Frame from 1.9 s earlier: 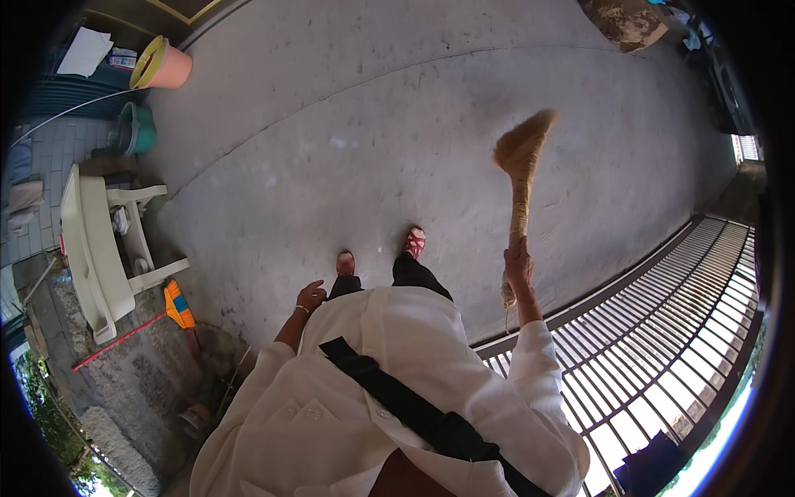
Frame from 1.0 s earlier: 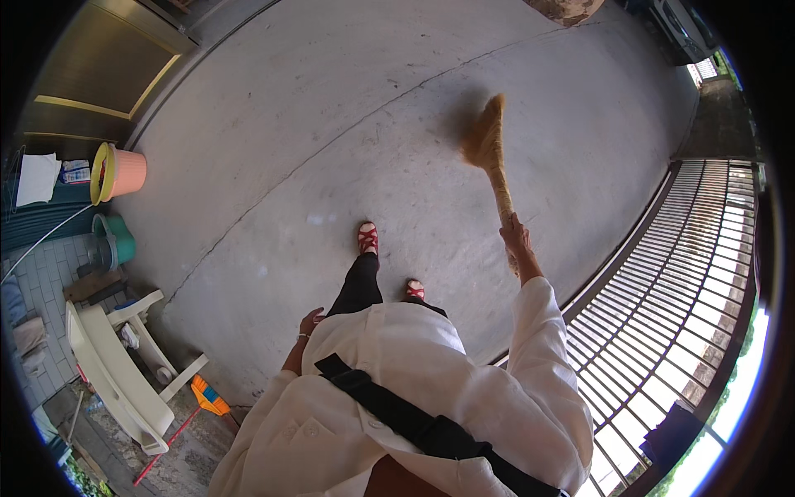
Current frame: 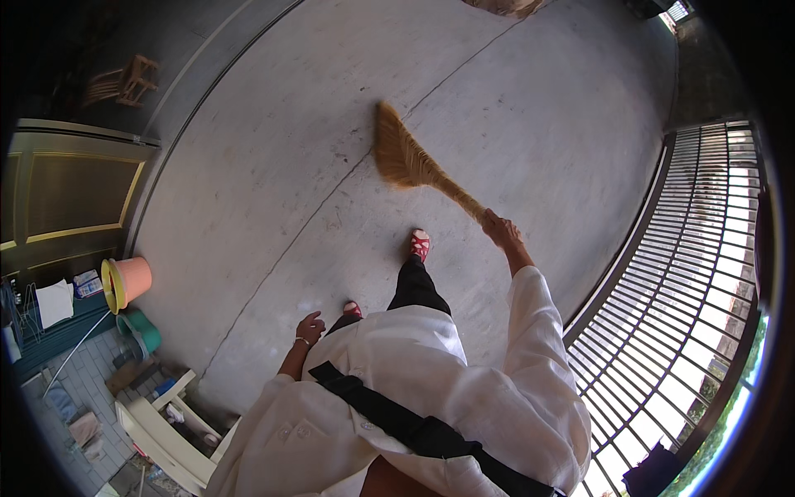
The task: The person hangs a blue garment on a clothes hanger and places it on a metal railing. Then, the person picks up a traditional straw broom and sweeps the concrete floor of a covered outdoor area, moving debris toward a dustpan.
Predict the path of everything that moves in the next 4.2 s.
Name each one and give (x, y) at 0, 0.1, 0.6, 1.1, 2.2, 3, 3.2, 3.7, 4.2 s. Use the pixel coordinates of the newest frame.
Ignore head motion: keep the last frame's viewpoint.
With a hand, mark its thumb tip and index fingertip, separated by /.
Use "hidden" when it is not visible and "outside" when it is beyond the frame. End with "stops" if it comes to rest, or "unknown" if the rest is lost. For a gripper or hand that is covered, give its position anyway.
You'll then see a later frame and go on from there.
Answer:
straw broom: (429, 171) (479, 145) (440, 110) (514, 102) (426, 314) (507, 230) (470, 228) (525, 74) (456, 95)
left hand: (322, 321)/(319, 312) (329, 308)/(326, 299) (335, 256)/(335, 246) (348, 156)/(349, 153) (392, 105)/(399, 108) (397, 81)/(406, 81) (396, 65)/(405, 66) (396, 20)/(404, 23) (349, 23)/(355, 26)
right hand: (485, 225)/(487, 211) (514, 200)/(517, 192) (480, 186)/(483, 168) (534, 161)/(539, 152) (408, 276)/(402, 298) (447, 214)/(456, 230) (447, 193)/(446, 200) (487, 61)/(492, 71) (438, 71)/(436, 76)

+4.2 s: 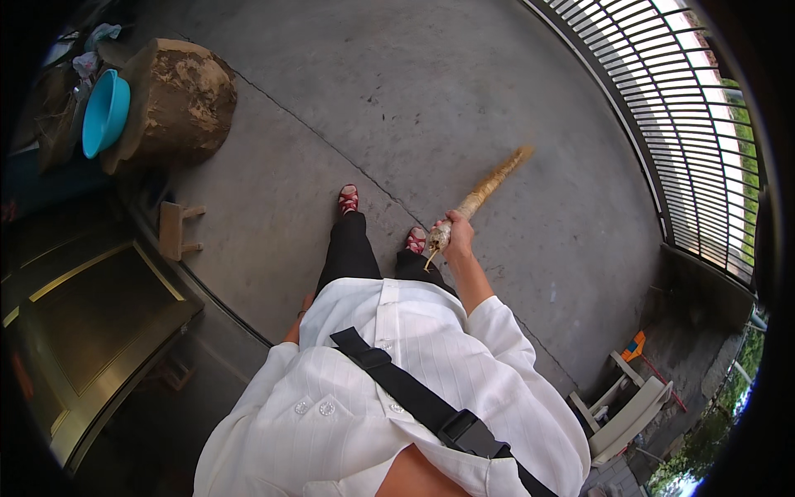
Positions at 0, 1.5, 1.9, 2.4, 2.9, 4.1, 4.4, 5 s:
straw broom: (479, 195) (326, 48) (470, 88) (373, 2) (507, 55) (574, 77) (540, 37) (576, 43)
left hand: (318, 290)/(317, 281) (240, 213)/(240, 202) (275, 169)/(276, 158) (282, 147)/(283, 141) (326, 41)/(329, 39) unknown
right hand: (446, 211)/(448, 212) (317, 94)/(329, 87) (428, 102)/(455, 109) (365, 28)/(378, 30) (472, 74)/(497, 79) (549, 70)/(562, 89) (519, 54)/(531, 60) (555, 47)/(567, 58)

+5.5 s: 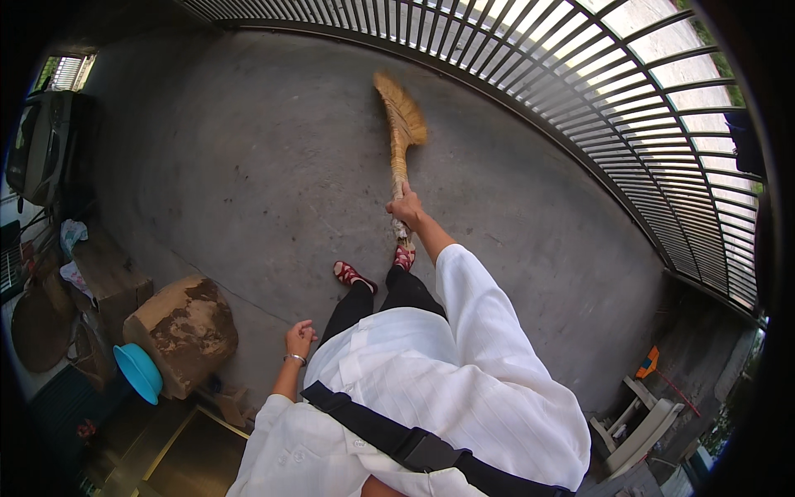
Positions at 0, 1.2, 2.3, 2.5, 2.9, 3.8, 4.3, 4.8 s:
straw broom: (399, 149) (268, 219) (286, 169) (338, 135) (240, 137) (354, 60) (206, 68) (217, 46)
left hand: (309, 328)/(310, 321) (285, 334)/(284, 327) (297, 331)/(296, 330) (300, 321)/(299, 321) (309, 295)/(305, 289) (250, 198)/(251, 195) (227, 214)/(229, 214) (219, 184)/(224, 184)
right hand: (396, 206)/(410, 180) (299, 272)/(306, 253) (306, 213)/(309, 206) (331, 165)/(333, 164) (241, 171)/(246, 163) (321, 67)/(323, 70) (202, 89)/(210, 84) (223, 63)/(229, 58)

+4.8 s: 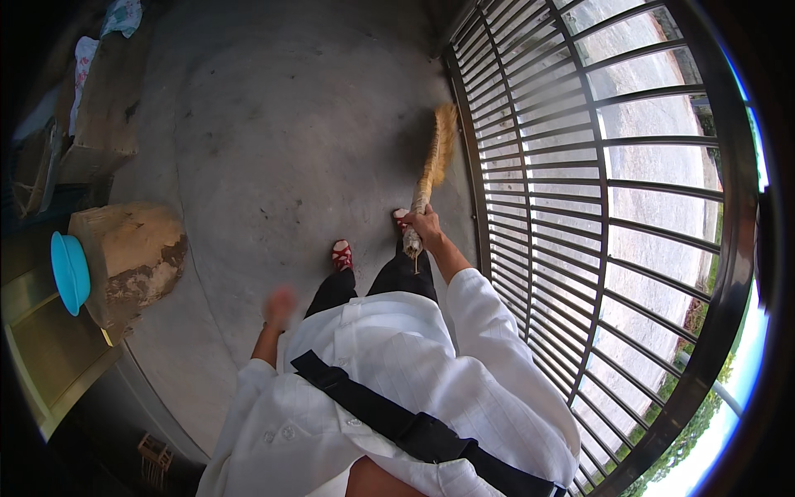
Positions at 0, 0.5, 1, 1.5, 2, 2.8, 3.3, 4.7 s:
straw broom: (429, 178) (454, 121) (448, 120) (392, 122) (351, 196) (340, 376) (316, 225) (291, 245)
left hand: (289, 295)/(292, 295) (348, 302)/(343, 295) (377, 320)/(372, 313) (389, 322)/(385, 317) (401, 346)/(398, 340) (411, 381)/(406, 376) (410, 374)/(406, 369) (399, 336)/(394, 333)
right hand: (410, 219)/(419, 208) (442, 153)/(445, 147) (430, 159)/(437, 149) (419, 172)/(417, 162) (420, 228)/(419, 230) (372, 348)/(375, 332) (367, 241)/(382, 226) (364, 240)/(363, 223)

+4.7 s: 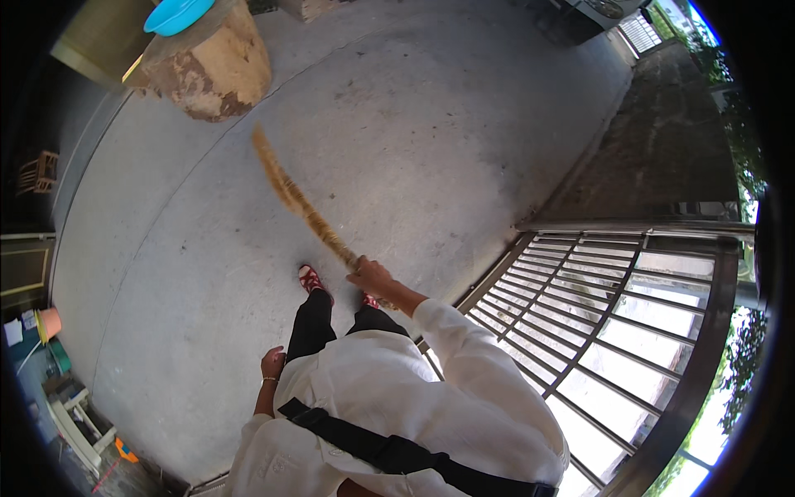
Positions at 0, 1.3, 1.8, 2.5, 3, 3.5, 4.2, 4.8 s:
straw broom: (309, 215) (292, 116) (430, 81) (304, 37) (408, 32) (345, 0) outside outside
left hand: (282, 353)/(281, 346) (248, 242)/(249, 238) (286, 178)/(287, 177) (260, 123)/(262, 122) (246, 109)/(249, 110) (274, 54)/(275, 57) (322, 17)/(323, 21) outside
right hand: (351, 275)/(363, 266) (333, 148)/(336, 138) (450, 121)/(457, 118) (336, 61)/(341, 59) (398, 50)/(404, 56) (361, 18)/(364, 23) (442, 1)/(443, 8) outside

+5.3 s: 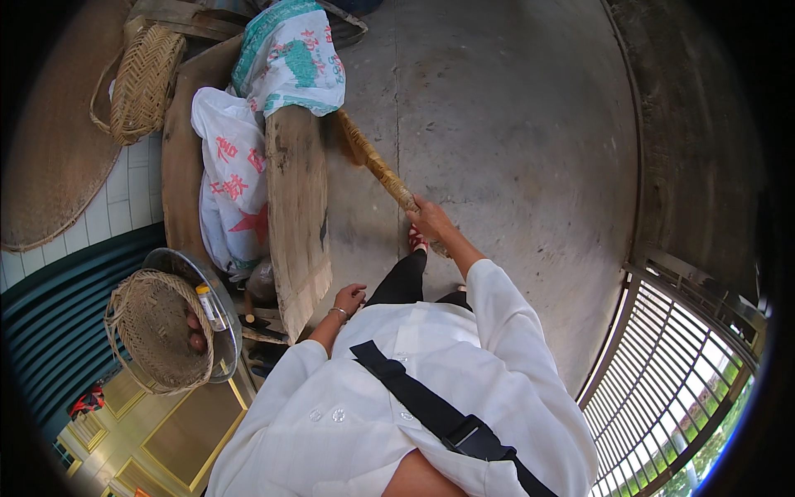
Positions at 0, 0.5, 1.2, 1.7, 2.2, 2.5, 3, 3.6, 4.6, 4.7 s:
straw broom: (383, 171) (495, 164) (511, 264) (542, 324) (513, 405) (521, 374) (528, 376) (544, 282) (559, 255) (562, 262)
left hand: (363, 292)/(365, 286) (360, 258)/(363, 253) (392, 254)/(396, 248) (428, 284)/(431, 278) (441, 294)/(444, 289) (432, 289)/(435, 282) (461, 284)/(464, 280) (424, 187)/(428, 186) stops
right hand: (411, 213)/(417, 199) (503, 225)/(509, 217) (498, 331)/(507, 321) (472, 394)/(476, 393) (492, 399)/(495, 403) (486, 376)/(496, 377) (488, 387)/(494, 387) (507, 301)/(514, 300) (520, 281)/(523, 275) (519, 288)/(523, 283)

